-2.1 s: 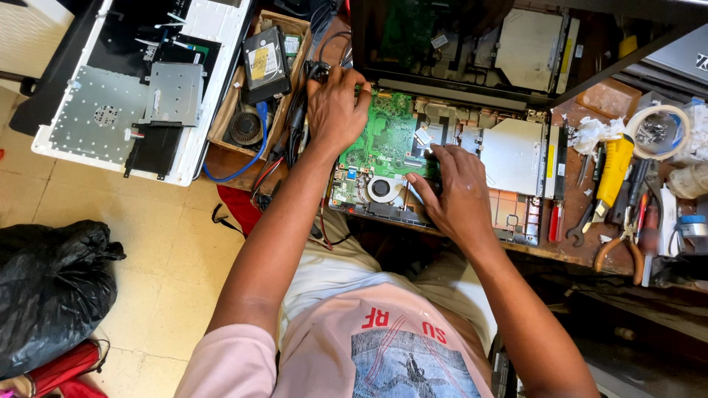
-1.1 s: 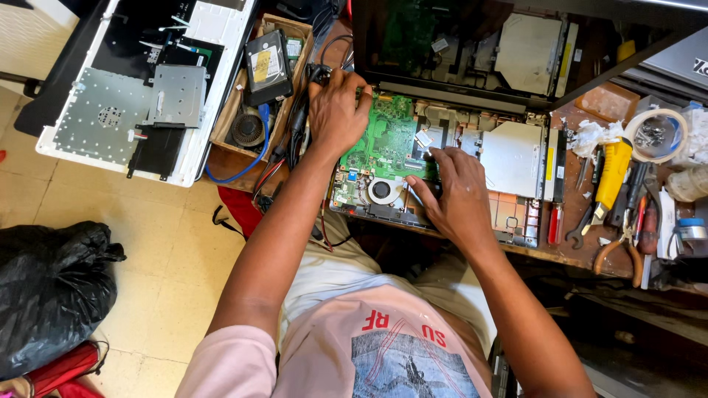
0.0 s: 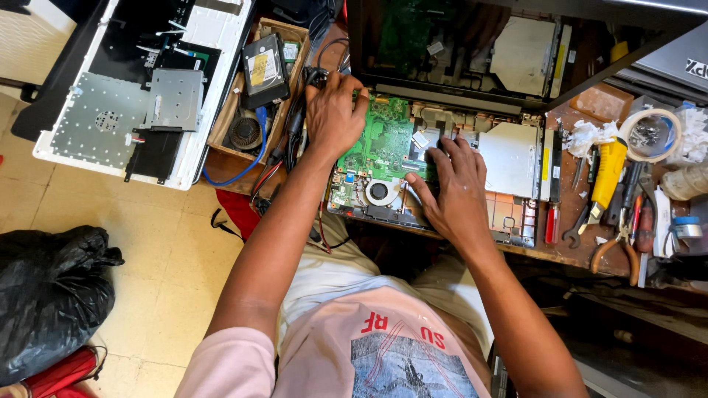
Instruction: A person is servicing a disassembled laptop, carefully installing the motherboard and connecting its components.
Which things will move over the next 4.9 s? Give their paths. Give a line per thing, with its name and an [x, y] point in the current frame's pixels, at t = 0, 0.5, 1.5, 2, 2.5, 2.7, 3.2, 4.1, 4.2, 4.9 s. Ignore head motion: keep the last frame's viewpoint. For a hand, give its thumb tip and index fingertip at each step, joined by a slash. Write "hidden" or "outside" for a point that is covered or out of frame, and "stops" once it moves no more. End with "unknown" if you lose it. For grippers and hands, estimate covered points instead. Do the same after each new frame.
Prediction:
left hand: [364, 93]/[361, 93] [363, 94]/[362, 93] [363, 93]/[361, 93] [365, 91]/[363, 92] [343, 97]/[347, 84] [338, 100]/[349, 93] [378, 139]/[375, 121] [386, 188]/[369, 146] [387, 189]/[369, 146] [388, 142]/[384, 104]
right hand: [411, 176]/[430, 152] [408, 178]/[426, 151] [411, 179]/[413, 166] [407, 185]/[414, 160] [430, 176]/[435, 157] [416, 175]/[417, 162] [407, 175]/[407, 156] [367, 203]/[381, 148] stops

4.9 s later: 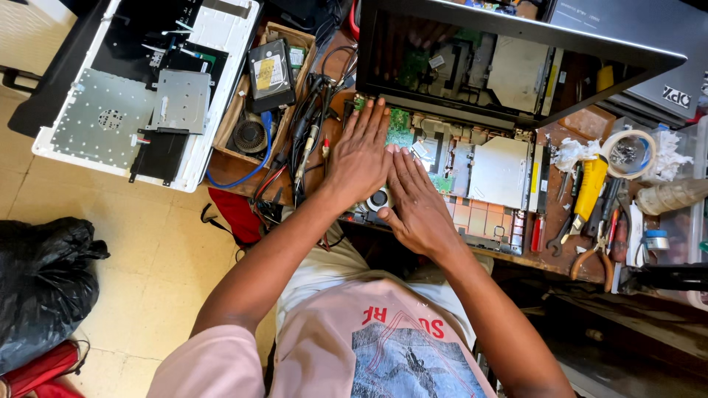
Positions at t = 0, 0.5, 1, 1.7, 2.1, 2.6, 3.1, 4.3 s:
left hand: [390, 150]/[387, 113] [403, 160]/[394, 124] [397, 166]/[394, 126] [401, 161]/[392, 124] [402, 160]/[399, 121] [410, 158]/[401, 122] [422, 168]/[412, 129] [420, 170]/[410, 129]
right hand: [369, 214]/[382, 157] [392, 217]/[405, 154] [391, 214]/[403, 156] [391, 212]/[403, 157] [393, 210]/[406, 155] [470, 212]/[447, 146] [459, 221]/[447, 163] [406, 229]/[423, 176]

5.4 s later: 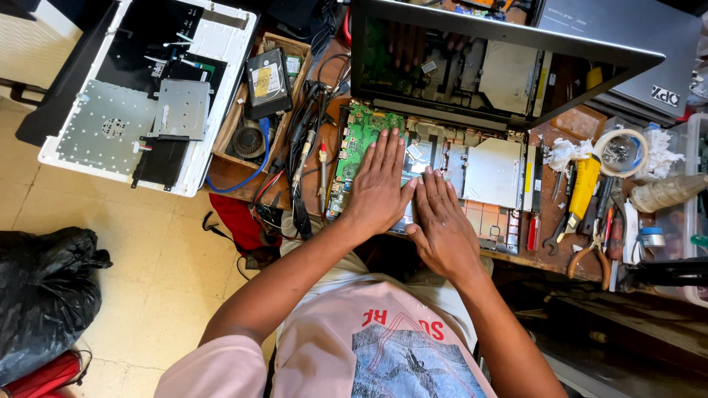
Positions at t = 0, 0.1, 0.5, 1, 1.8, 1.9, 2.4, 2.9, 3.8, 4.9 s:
left hand: [415, 182]/[403, 142] [416, 181]/[403, 143] [415, 182]/[403, 145] [409, 166]/[395, 134] [376, 157]/[377, 128] [375, 157]/[378, 126] [370, 159]/[378, 128] [371, 159]/[378, 132] [373, 156]/[377, 131] [367, 109]/[361, 106]
right hand: [399, 229]/[416, 181] [399, 229]/[416, 181] [397, 229]/[416, 181] [399, 229]/[416, 179] [383, 213]/[392, 166] [368, 207]/[380, 160] [356, 197]/[374, 152] [354, 199]/[374, 151] unknown

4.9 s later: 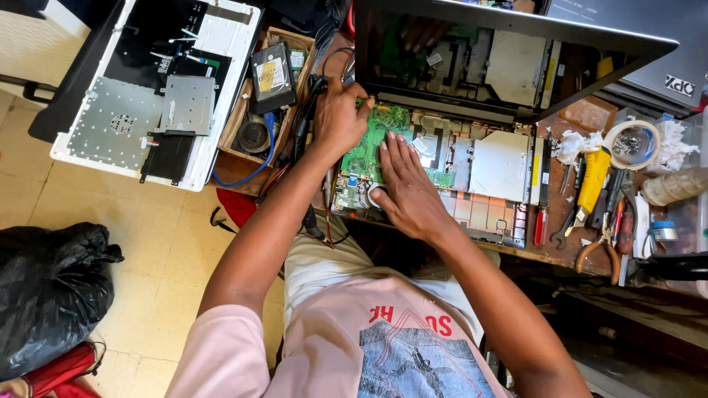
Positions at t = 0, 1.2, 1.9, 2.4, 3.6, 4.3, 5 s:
left hand: [372, 103]/[366, 100] [373, 100]/[366, 100] [373, 98]/[368, 98] [372, 99]/[367, 99] [351, 102]/[362, 97] [342, 113]/[361, 96] [344, 113]/[361, 97]
right hand: [366, 189]/[379, 144] [419, 186]/[429, 168] stops

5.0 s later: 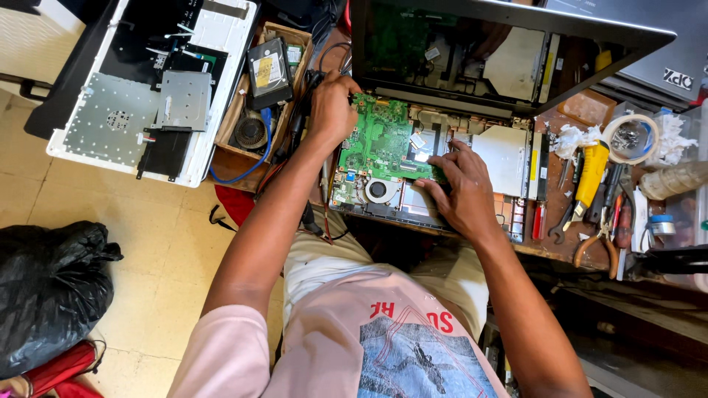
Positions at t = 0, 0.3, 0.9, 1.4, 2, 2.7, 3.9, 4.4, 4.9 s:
left hand: [341, 109]/[358, 93] [329, 104]/[336, 85] [373, 129]/[383, 121] [428, 180]/[433, 166] [351, 115]/[348, 103] [355, 116]/[347, 107] [366, 123]/[350, 100] [351, 134]/[346, 105] [333, 182]/[334, 171]
right hand: [419, 182]/[430, 159] [421, 183]/[430, 158] [518, 165]/[521, 155] [462, 191]/[470, 177] [440, 184]/[454, 167] [445, 181]/[457, 162] [433, 183]/[447, 166] [433, 183]/[446, 168] [372, 207]/[375, 200]

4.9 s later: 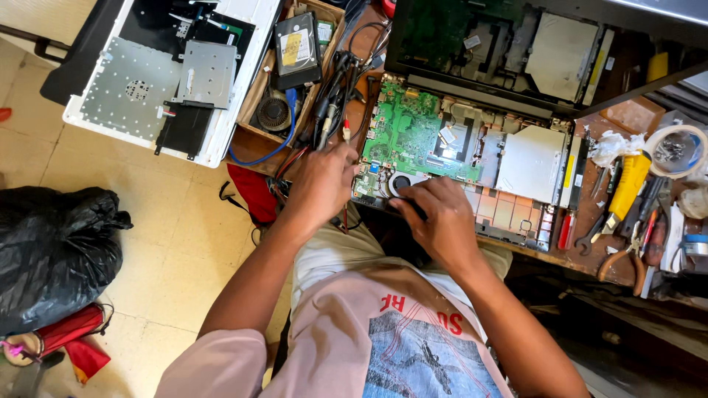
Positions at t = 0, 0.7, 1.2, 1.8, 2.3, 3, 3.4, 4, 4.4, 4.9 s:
left hand: [356, 171]/[358, 159] [357, 188]/[355, 174] [347, 182]/[354, 175] [365, 184]/[354, 171] [370, 179]/[369, 164] [409, 174]/[414, 153] [432, 152]/[429, 132] [413, 115]/[408, 95] [414, 108]/[417, 91] [410, 99]/[416, 89]
right hand: [396, 202]/[399, 194] [379, 193]/[371, 187] [371, 199]/[376, 190] [383, 202]/[379, 195] [383, 204]/[377, 198] [444, 183]/[446, 167] [442, 183]/[444, 169] [446, 183]/[451, 168] [439, 157]/[440, 138] [438, 160]/[439, 146]

